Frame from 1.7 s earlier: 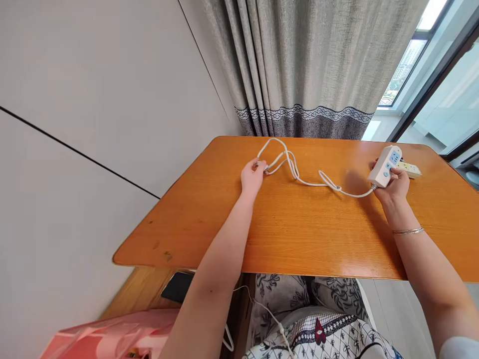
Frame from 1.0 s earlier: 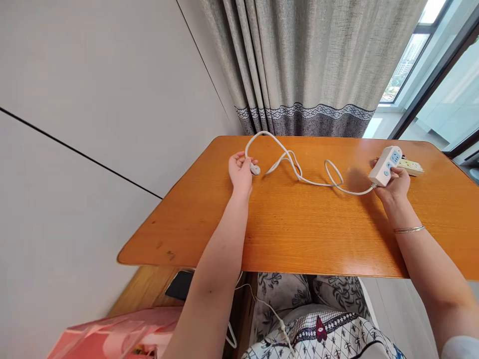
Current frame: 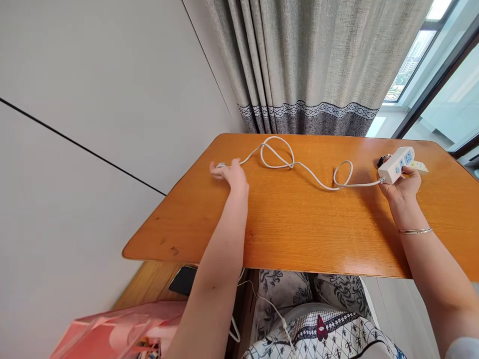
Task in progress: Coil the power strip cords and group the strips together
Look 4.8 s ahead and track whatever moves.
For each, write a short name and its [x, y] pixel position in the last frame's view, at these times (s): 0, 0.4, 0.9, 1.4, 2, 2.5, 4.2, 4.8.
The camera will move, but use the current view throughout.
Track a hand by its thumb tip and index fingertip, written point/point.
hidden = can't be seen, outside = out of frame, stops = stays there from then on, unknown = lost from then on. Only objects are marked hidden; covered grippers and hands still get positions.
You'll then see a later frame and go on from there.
white power strip with white cord: [397, 165] [394, 162] [450, 156] outside [454, 181] [450, 182] [461, 183] [465, 179]
left hand: [232, 163]/[212, 160] [262, 169]/[254, 153] [286, 179]/[282, 179] [236, 171]/[230, 163] [313, 202]/[313, 192] [314, 198]/[315, 198] [251, 172]/[253, 171] [277, 172]/[276, 171]
right hand: [402, 168]/[402, 156] [401, 165]/[402, 149] [462, 161]/[464, 146] unknown

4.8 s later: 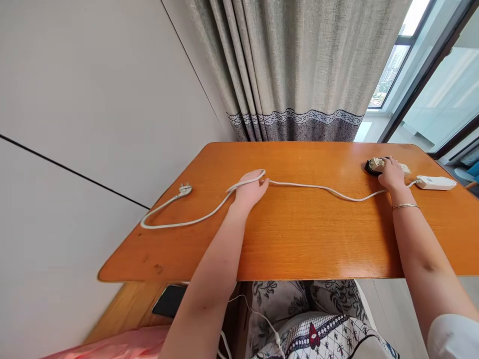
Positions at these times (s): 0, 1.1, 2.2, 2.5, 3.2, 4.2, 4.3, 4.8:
cream-yellow power strip with black cord: [388, 167] [378, 164] [375, 143] [378, 144] [452, 165] [440, 195] [438, 194] [456, 200]
left hand: [268, 180]/[267, 179] [280, 180]/[275, 162] [307, 204]/[308, 179] [328, 222]/[333, 190] [199, 157]/[187, 153] [241, 168]/[236, 159] [246, 171]/[245, 163] [247, 172]/[249, 167]
right hand: [380, 174]/[382, 159] [365, 168]/[377, 162] [363, 149]/[373, 122] [391, 143]/[360, 124] [434, 163]/[462, 151] [438, 195]/[433, 189] [427, 196]/[421, 185] [316, 199]/[311, 174]

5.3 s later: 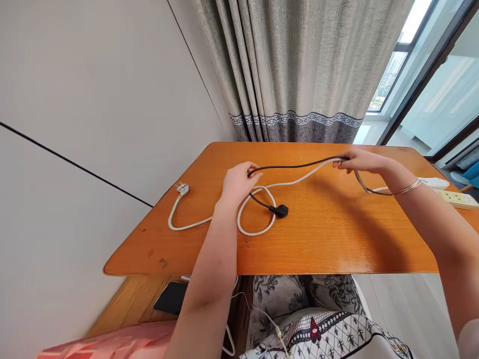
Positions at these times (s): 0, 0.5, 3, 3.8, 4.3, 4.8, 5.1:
white power strip with white cord: [433, 183] [372, 187] [302, 172] [278, 147] [296, 157] [317, 188] [318, 191]
cream-yellow power strip with black cord: [457, 199] [397, 204] [294, 199] [279, 175] [283, 180] [300, 190] [287, 190]
left hand: [260, 174]/[259, 171] [315, 182]/[311, 173] [295, 142]/[291, 151] [244, 116]/[251, 127] [306, 135]/[298, 144] [331, 149]/[328, 175] [343, 183]/[334, 180]
right hand: [335, 167]/[333, 169] [359, 12]/[365, 9] [400, 115]/[412, 115] [333, 159]/[331, 158] [326, 192]/[338, 203] [375, 111]/[367, 142] [363, 116]/[353, 140]

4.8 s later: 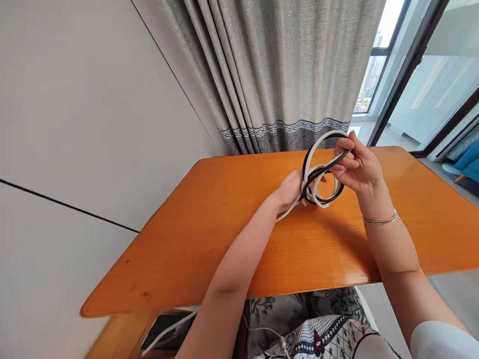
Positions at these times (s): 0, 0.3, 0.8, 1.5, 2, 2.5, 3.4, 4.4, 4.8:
white power strip with white cord: [308, 197] [310, 200] [297, 193] [296, 193] [301, 188] [303, 190] [312, 204] [319, 215] [320, 211]
cream-yellow power strip with black cord: [285, 206] [273, 207] [274, 206] [272, 199] [258, 198] [261, 203] [286, 211] [284, 217] [289, 215]
left hand: [312, 162]/[315, 186] [328, 195]/[321, 190] [299, 175]/[296, 176] [294, 165]/[288, 165] [309, 176]/[306, 173] [314, 178]/[306, 183] [307, 172]/[303, 166] [311, 203]/[321, 170] [317, 189]/[318, 158]
right hand: [349, 123]/[346, 152] [340, 126]/[335, 149] [315, 149]/[308, 160] [308, 164]/[313, 152] [309, 163]/[318, 150] [311, 160]/[306, 155] [311, 164]/[305, 164] [319, 165]/[311, 164] [345, 149]/[338, 140]

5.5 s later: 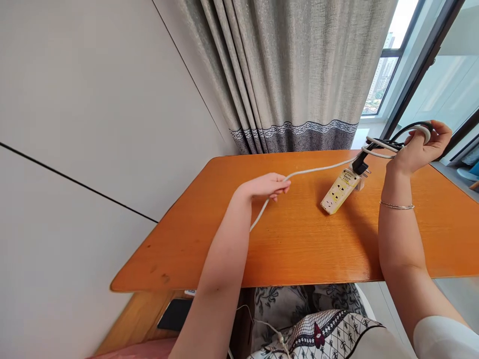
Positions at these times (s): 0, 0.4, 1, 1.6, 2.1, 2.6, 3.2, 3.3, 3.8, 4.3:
white power strip with white cord: [359, 181] [359, 196] [353, 215] [351, 216] [347, 221] [324, 206] [337, 201] [337, 202] [325, 204] [337, 216]
cream-yellow power strip with black cord: [340, 191] [326, 206] [294, 228] [303, 220] [295, 227] [317, 227] [355, 222] [357, 223] [347, 227] hidden
left hand: [297, 187]/[284, 192] [293, 147]/[284, 156] [323, 192]/[320, 177] [293, 138]/[297, 140] [335, 199]/[334, 156] [320, 221]/[333, 182] [357, 230]/[337, 185] [364, 231]/[340, 188] unknown
right hand: [424, 126]/[423, 123] [365, 140]/[363, 134] [334, 162]/[317, 150] [322, 162]/[330, 123] [332, 150]/[334, 134] [361, 136]/[364, 136] unknown

